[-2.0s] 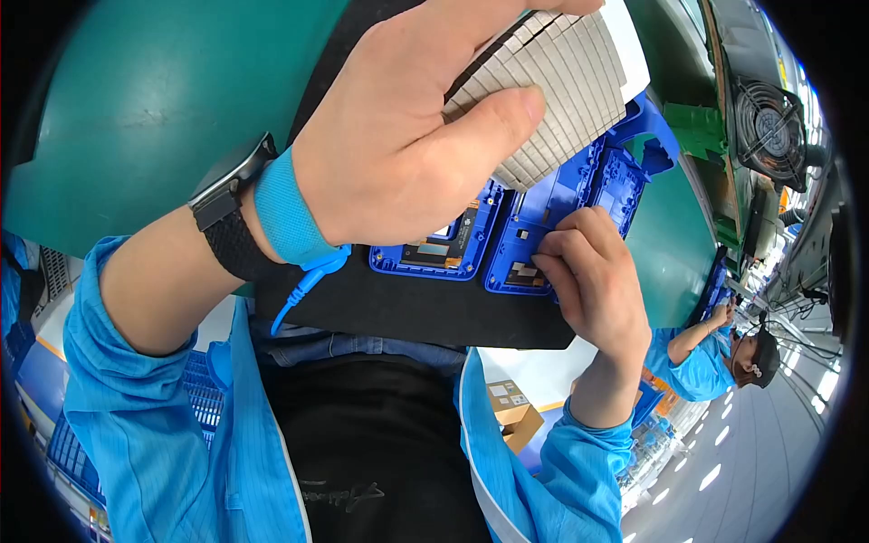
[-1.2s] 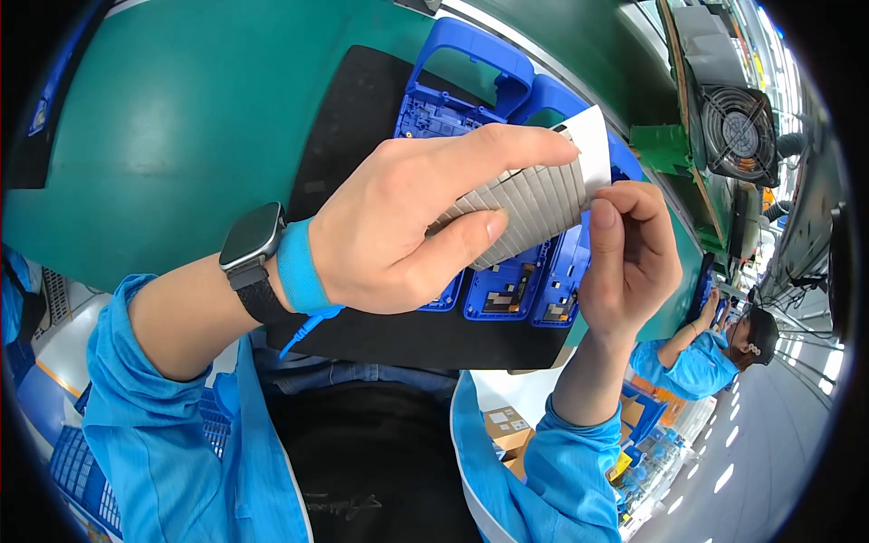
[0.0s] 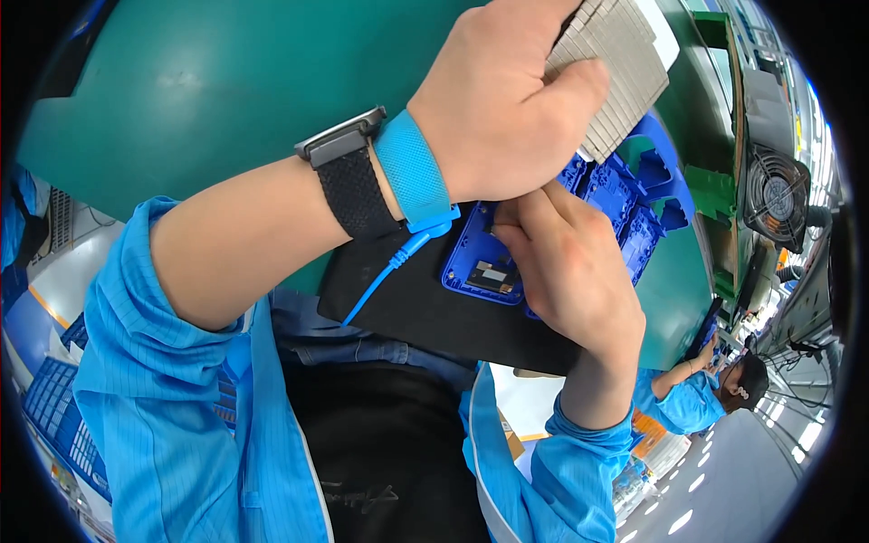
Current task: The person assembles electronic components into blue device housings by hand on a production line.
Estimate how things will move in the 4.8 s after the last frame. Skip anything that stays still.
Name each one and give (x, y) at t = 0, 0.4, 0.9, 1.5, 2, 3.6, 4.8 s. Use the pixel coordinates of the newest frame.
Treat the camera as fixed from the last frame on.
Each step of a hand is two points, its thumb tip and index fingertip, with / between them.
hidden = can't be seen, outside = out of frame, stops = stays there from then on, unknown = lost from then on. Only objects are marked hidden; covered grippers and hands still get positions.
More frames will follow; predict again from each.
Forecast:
sheet of gray adhesive foam pads: (618, 68) (633, 77) (636, 76) (649, 77) (574, 69) (294, 162) (531, 375)
black tray with three blue housings: hidden hidden hidden hidden hidden (291, 153) (449, 323)
left hand: (610, 52)/outside (628, 65)/outside (616, 68)/(671, 5) (624, 59)/outside (555, 54)/outside (299, 221)/(306, 167) (488, 426)/(516, 399)
right hand: (504, 231)/(512, 221) (515, 227)/(516, 213) (529, 244)/(529, 236) (536, 247)/(537, 240) (509, 374)/(525, 358) unknown

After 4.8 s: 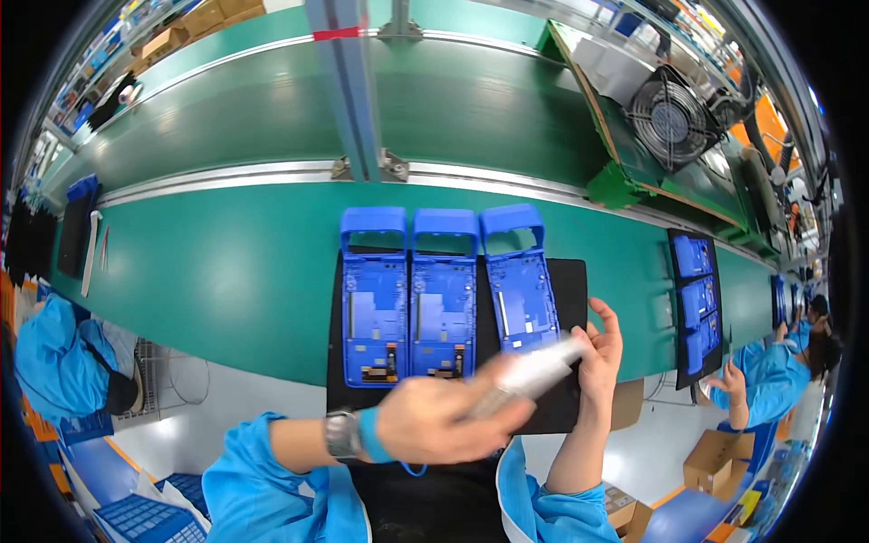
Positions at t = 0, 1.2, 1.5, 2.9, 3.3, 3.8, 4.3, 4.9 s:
sheet of gray adhesive foam pads: (532, 375) (457, 178) (461, 156) (398, 245) (443, 301) (444, 309) (439, 308) (367, 236)
black tray with three blue housings: (451, 323) (427, 332) (425, 326) (418, 320) (408, 306) stops
left hand: (490, 426)/(517, 399) (475, 231)/(465, 153) (480, 216)/(464, 133) (391, 275)/(379, 240) (427, 324)/(437, 304) (434, 330)/(443, 309) (427, 321)/(440, 295) (360, 251)/(359, 220)
right hand: (573, 330)/(589, 299) (471, 430)/(487, 354) (475, 420)/(483, 352) (470, 408)/(483, 335) (482, 303)/(481, 294) (476, 295)/(478, 291) (476, 291)/(478, 293) (487, 308)/(485, 307)

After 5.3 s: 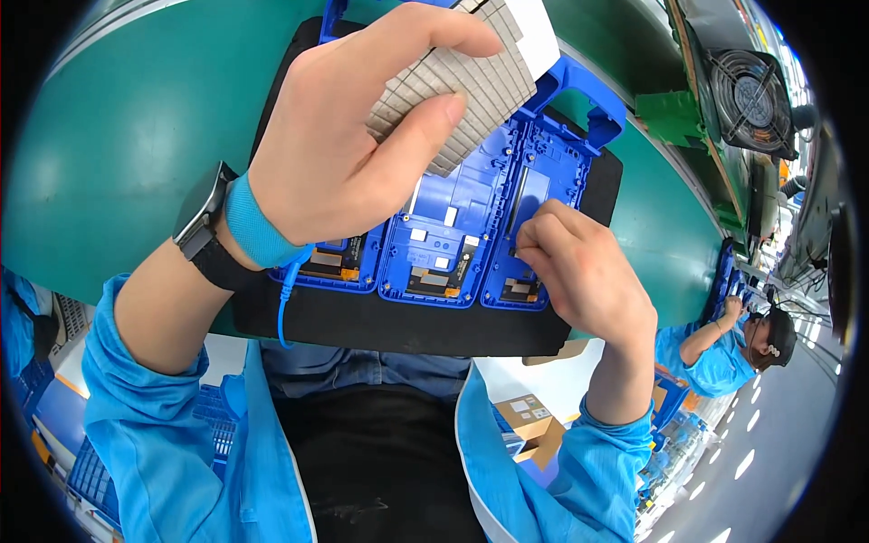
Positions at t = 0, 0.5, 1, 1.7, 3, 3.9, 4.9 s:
sheet of gray adhesive foam pads: (468, 81) (463, 88) (460, 91) (473, 93) (486, 181) outside hidden
left hand: (449, 100)/(491, 44) (445, 98)/(479, 45) (439, 98)/(475, 49) (415, 117)/(452, 66) (470, 177)/(512, 136) (363, 8)/outside unknown
right hand: (530, 253)/(532, 248) (530, 258)/(530, 252) (540, 272)/(544, 269) (545, 277)/(551, 269) (543, 183)/(553, 182) (462, 243)/(457, 236) (471, 272)/(468, 269)

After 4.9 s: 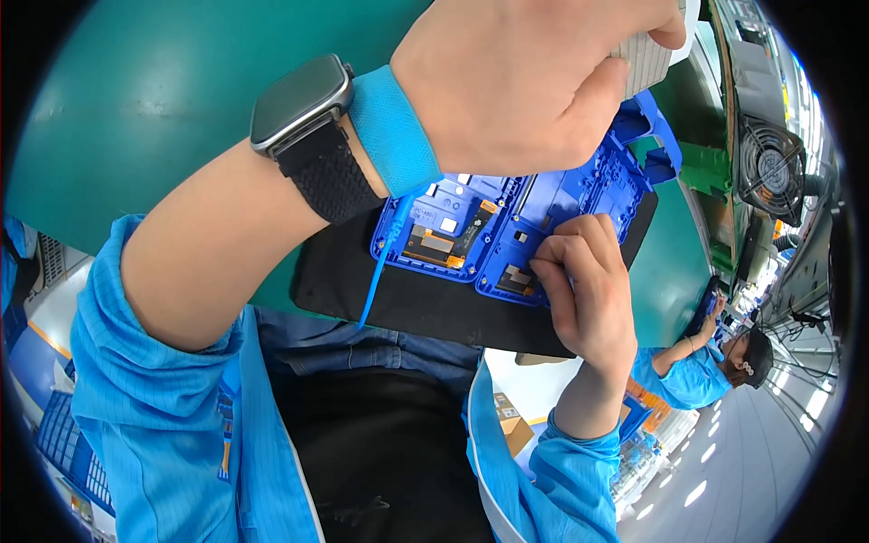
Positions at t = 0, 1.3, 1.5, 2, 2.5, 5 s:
sheet of gray adhesive foam pads: hidden (634, 182) (624, 183) outside hidden (527, 503)
black tray with three blue housings: (513, 208) (513, 208) (513, 208) (513, 208) (513, 208) (561, 232)
right hand: (542, 262)/(546, 259) (674, 170)/(674, 175) (668, 175)/(675, 183) (482, 201)/(485, 193) (468, 184)/(469, 172) (488, 317)/(442, 310)

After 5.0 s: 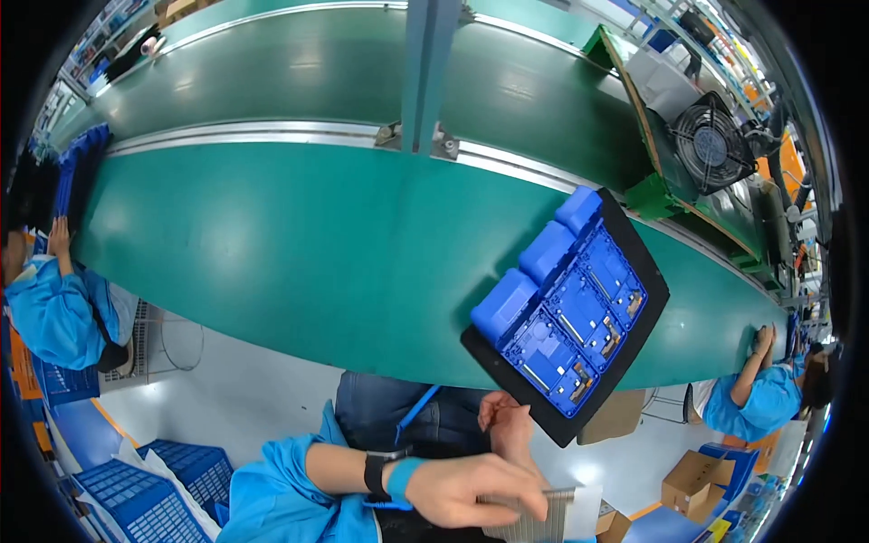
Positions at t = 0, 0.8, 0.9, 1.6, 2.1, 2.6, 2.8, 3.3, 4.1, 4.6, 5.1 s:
sheet of gray adhesive foam pads: (543, 517) (337, 267) (343, 262) (489, 210) (469, 201) (464, 193) (462, 201) (452, 205) (442, 189) (443, 185) (452, 179)
black tray with three blue housings: (570, 315) (683, 343) (686, 341) (716, 328) stops
left hand: (513, 519)/(539, 515) (323, 316)/(313, 272) (332, 310)/(324, 265) (456, 256)/(477, 215) (438, 227)/(448, 187) (439, 217)/(433, 162) (435, 220)/(428, 167) (435, 228)/(429, 169) (461, 224)/(447, 161) (463, 224)/(450, 159) (468, 223)/(450, 150)
right hand: (517, 394)/(484, 398) (687, 406)/(683, 392) (692, 404)/(688, 390) (659, 292)/(672, 286) (475, 209)/(511, 169) (483, 219)/(520, 178) (472, 229)/(499, 192) (462, 238)/(481, 203) (449, 222)/(466, 206) (450, 218)/(468, 203) (446, 210)/(464, 196)

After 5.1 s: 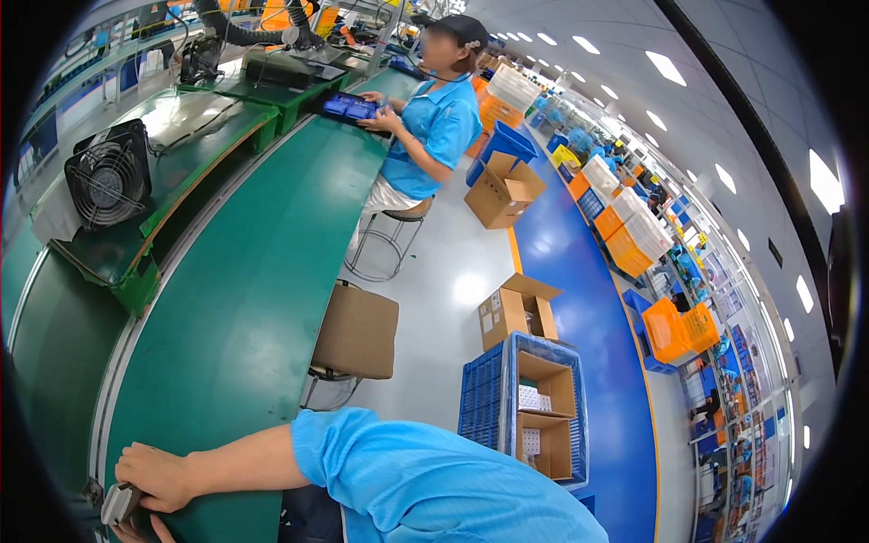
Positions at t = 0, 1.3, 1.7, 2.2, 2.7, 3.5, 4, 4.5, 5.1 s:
sheet of gray adhesive foam pads: (122, 504) (158, 489) (153, 477) (152, 480) (156, 491) hidden hidden hidden hidden
left hand: (150, 514)/(102, 504) (173, 507)/(126, 493) (170, 506)/(119, 491) (169, 507)/(117, 493) (162, 512)/(133, 497) unknown
right hand: (148, 504)/(134, 489) (169, 490)/(153, 479) (167, 483)/(153, 473) (169, 488)/(152, 478) (181, 498)/(162, 487) (197, 525)/(169, 511) (180, 510)/(160, 497) (203, 537)/(183, 524) outside

